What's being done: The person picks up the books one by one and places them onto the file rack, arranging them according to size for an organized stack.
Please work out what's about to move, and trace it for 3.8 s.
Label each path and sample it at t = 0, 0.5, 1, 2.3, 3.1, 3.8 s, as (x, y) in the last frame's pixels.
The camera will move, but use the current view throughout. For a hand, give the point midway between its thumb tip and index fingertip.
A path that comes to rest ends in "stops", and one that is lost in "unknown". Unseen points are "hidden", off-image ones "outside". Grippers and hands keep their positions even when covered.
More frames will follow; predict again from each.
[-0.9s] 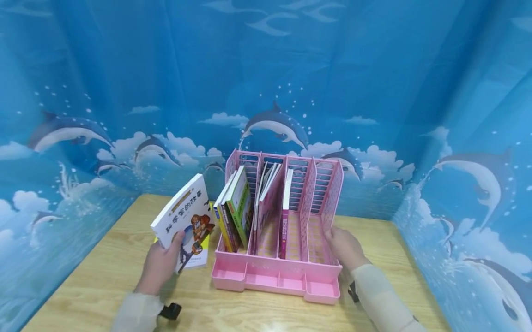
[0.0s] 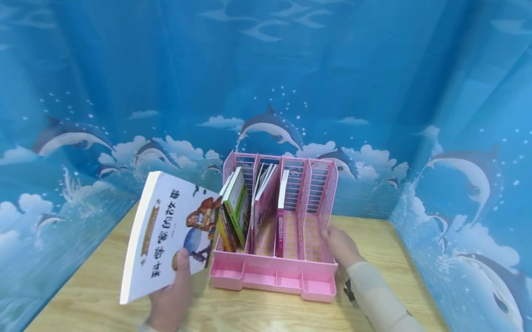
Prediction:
white book with cartoon cover: (170, 234) (289, 191) (309, 206) (286, 202) (290, 205) (290, 205)
yellow book: (188, 230) (188, 230) (188, 230) (188, 230) (188, 230) (175, 233)
left hand: (176, 242) (287, 211) (303, 223) (284, 206) (156, 240) (160, 260)

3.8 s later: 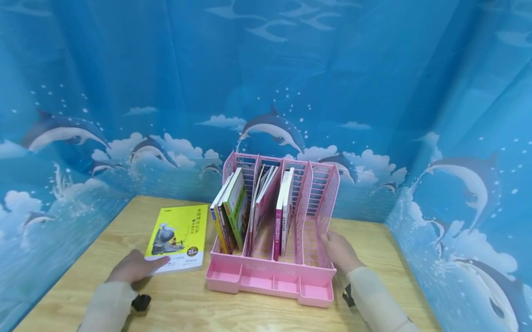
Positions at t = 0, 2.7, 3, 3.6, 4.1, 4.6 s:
yellow book: (178, 237) hidden (168, 217) (178, 225) stops

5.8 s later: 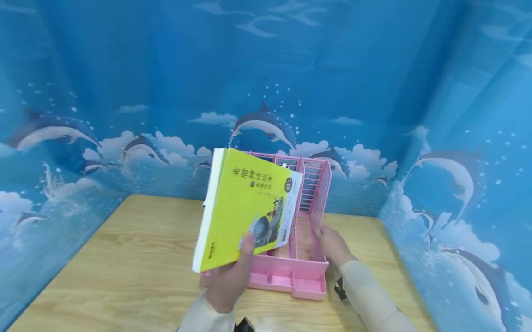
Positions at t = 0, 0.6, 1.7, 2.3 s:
yellow book: (248, 208) (283, 191) (292, 196) (284, 199)
left hand: (241, 224) (285, 212) (289, 212) (281, 230)

